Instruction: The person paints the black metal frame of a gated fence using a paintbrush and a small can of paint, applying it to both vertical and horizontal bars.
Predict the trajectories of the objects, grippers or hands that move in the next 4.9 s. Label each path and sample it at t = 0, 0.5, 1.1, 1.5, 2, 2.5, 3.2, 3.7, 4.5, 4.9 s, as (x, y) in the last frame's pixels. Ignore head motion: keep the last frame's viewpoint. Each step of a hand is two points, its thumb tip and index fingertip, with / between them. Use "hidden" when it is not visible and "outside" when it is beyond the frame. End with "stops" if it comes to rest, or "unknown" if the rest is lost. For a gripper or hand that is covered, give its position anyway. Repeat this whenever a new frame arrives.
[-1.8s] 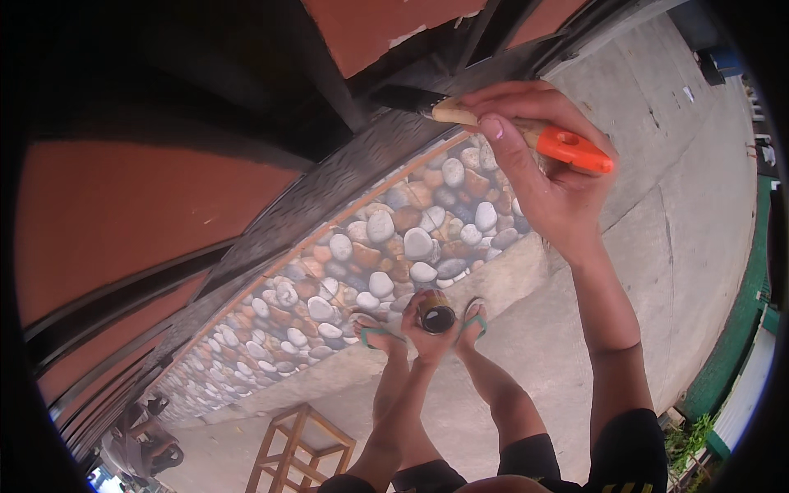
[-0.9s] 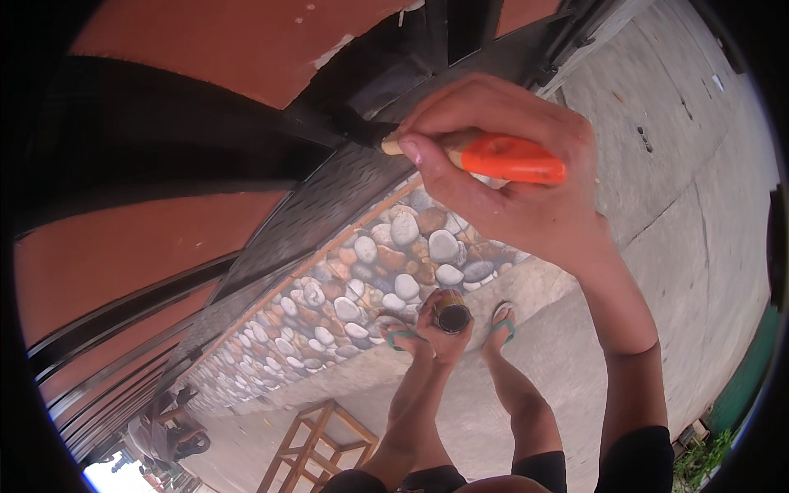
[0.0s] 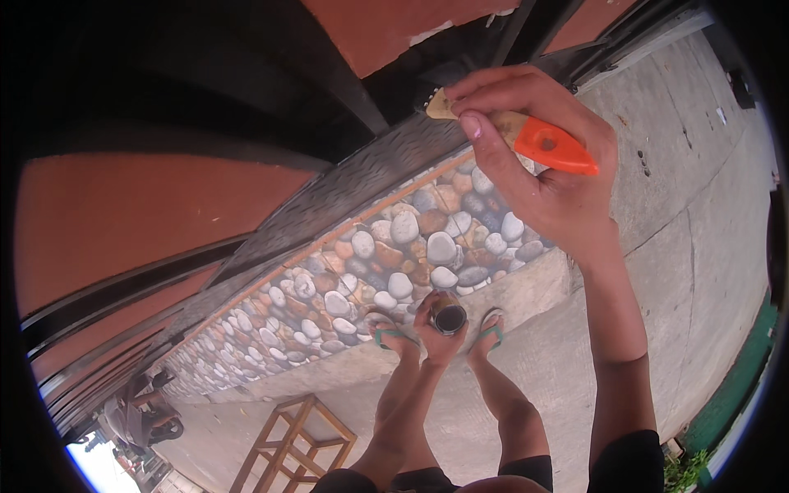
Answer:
paintbrush with orange-tipped wooden handle: (496, 123) (526, 122) (487, 105) (489, 103) (503, 100) (537, 93) (526, 81) (510, 122) (486, 158) (499, 173)
left hand: (466, 317)/(437, 298) (465, 317)/(436, 299) (463, 318)/(433, 300) (462, 318)/(431, 301) (462, 318)/(431, 301) (462, 318)/(432, 300) (461, 318)/(431, 301) (462, 317)/(430, 301) (465, 324)/(425, 313) (461, 327)/(419, 318)
right hand: (479, 121)/(481, 115) (506, 106)/(508, 104) (481, 100)/(476, 89) (494, 91)/(491, 86) (500, 89)/(503, 85) (515, 72)/(530, 78) (508, 72)/(527, 77) (492, 109)/(513, 115) (495, 170)/(476, 161) (514, 194)/(484, 181)

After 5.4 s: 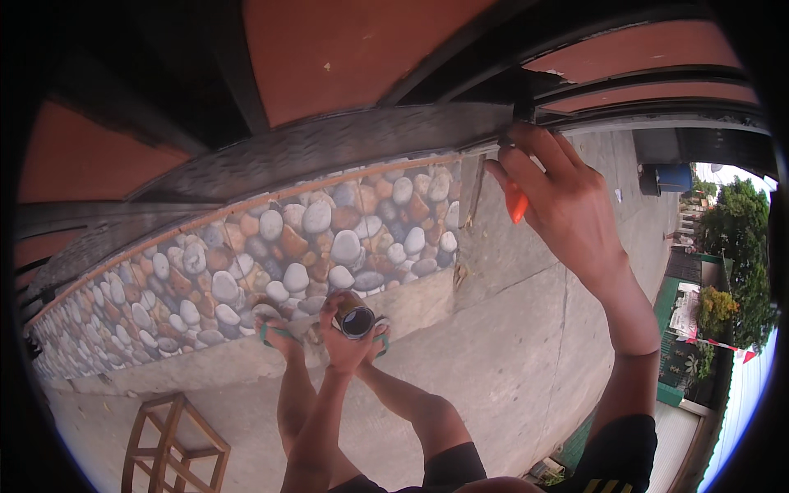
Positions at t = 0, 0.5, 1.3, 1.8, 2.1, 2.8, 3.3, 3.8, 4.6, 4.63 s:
paintbrush with orange-tipped wooden handle: (519, 154) (519, 132) (536, 140) (552, 153) (529, 146) (544, 163) (548, 158) (555, 197) (536, 136) (536, 136)
right hand: (518, 173)/(510, 156) (514, 153)/(515, 139) (534, 160)/(526, 143) (546, 174)/(537, 154) (531, 158)/(527, 145) (541, 171)/(537, 152) (542, 177)/(542, 162) (531, 199)/(551, 194) (563, 131)/(533, 116) (561, 129)/(531, 115)

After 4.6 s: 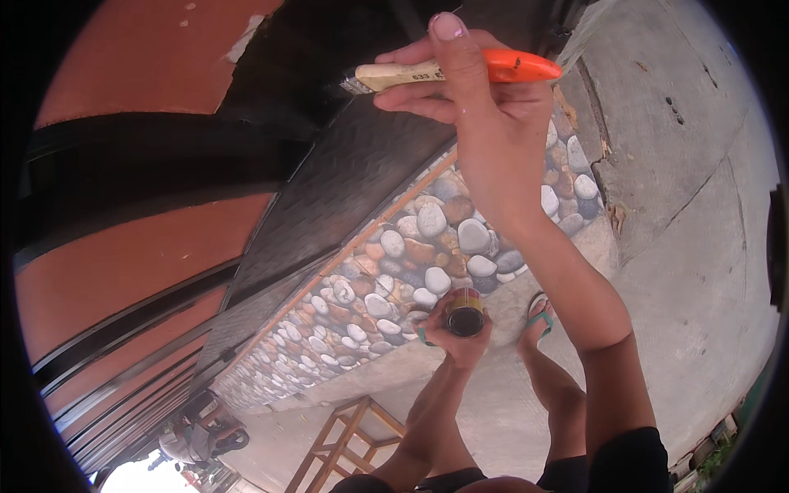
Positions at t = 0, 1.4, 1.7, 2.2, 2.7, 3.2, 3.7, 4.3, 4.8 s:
paintbrush with orange-tipped wooden handle: (429, 73) (430, 82) (424, 94) (394, 59) (410, 98) (408, 83) (432, 106) (407, 119) (443, 58)
right hand: (447, 25)/(404, 49) (508, 26)/(432, 60) (520, 33)/(428, 71) (486, 22)/(410, 25) (555, 45)/(439, 54) (528, 55)/(411, 60) (547, 53)/(469, 86) (482, 66)/(434, 109) (541, 39)/(480, 57)

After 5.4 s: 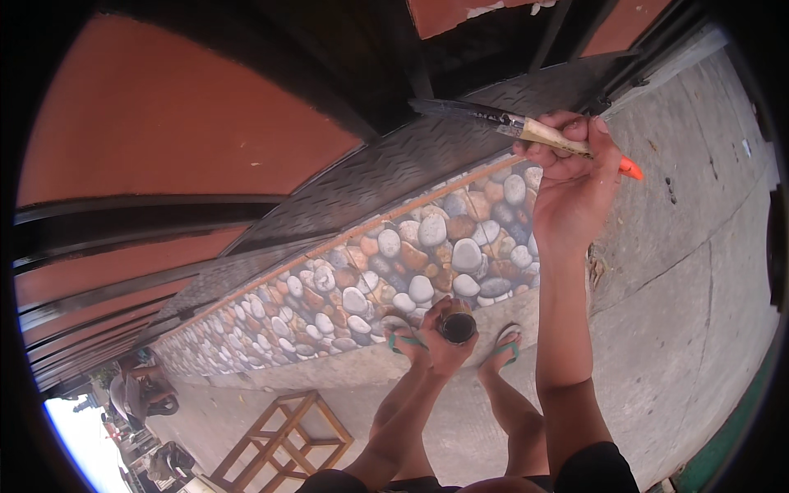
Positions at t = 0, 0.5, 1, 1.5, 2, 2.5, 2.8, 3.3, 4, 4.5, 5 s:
paintbrush with orange-tipped wooden handle: (536, 132) (534, 123) (551, 129) (539, 127) (615, 356) hidden hidden hidden hidden hidden hidden
small can of black paint: (457, 325) (462, 324) (462, 324) (461, 322) (467, 346) outside hidden hidden hidden hidden hidden
left hand: (473, 326)/(421, 307) (478, 324)/(433, 302) (480, 326)/(444, 304) (480, 324)/(454, 300) (488, 350)/(445, 327) outside unknown
right hand: (605, 129)/(573, 137) (581, 111)/(553, 118) (604, 129)/(571, 130) (588, 114)/(551, 117) (665, 334)/(638, 344) unknown

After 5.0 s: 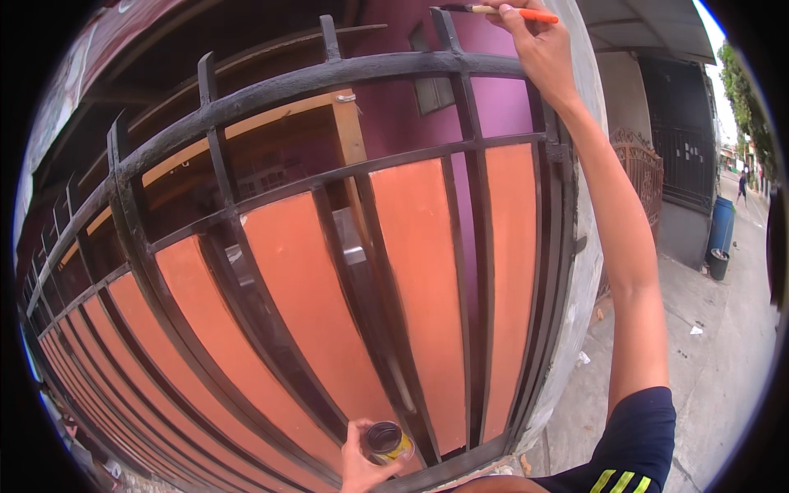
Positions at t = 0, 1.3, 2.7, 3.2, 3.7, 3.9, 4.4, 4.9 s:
paintbrush with orange-tipped wooden handle: (493, 11) outside outside outside (431, 0) outside outside outside
small can of black paint: (387, 442) (446, 425) hidden (450, 424) (443, 429) (442, 432) (434, 437) (436, 440)
left hand: (405, 452)/(378, 425) (448, 418)/(438, 410) unknown
right hand: (503, 4)/(492, 5) outside outside outside outside outside outside outside

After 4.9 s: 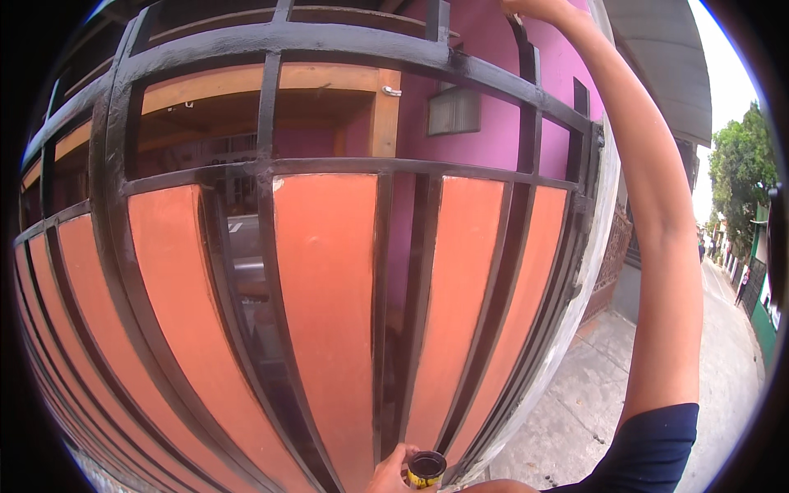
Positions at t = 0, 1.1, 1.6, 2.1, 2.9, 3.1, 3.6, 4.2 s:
paintbrush with orange-tipped wooden handle: (514, 20) (520, 19) (517, 18) (517, 30) (523, 30) (501, 35) (515, 29) (511, 16)
small can of black paint: (425, 470) (424, 472) (421, 472) (423, 473) (423, 480) (417, 483) (409, 484) (406, 488)
left hand: (429, 467)/(424, 452) (427, 469)/(422, 455) (431, 471)/(420, 454) (428, 470)/(423, 454) (425, 476)/(421, 464) (419, 476)/(417, 465) (415, 480)/(408, 465) (413, 483)/(406, 470)
right hand: outside outside outside outside outside (480, 4)/(492, 6) (487, 3)/(505, 5) outside

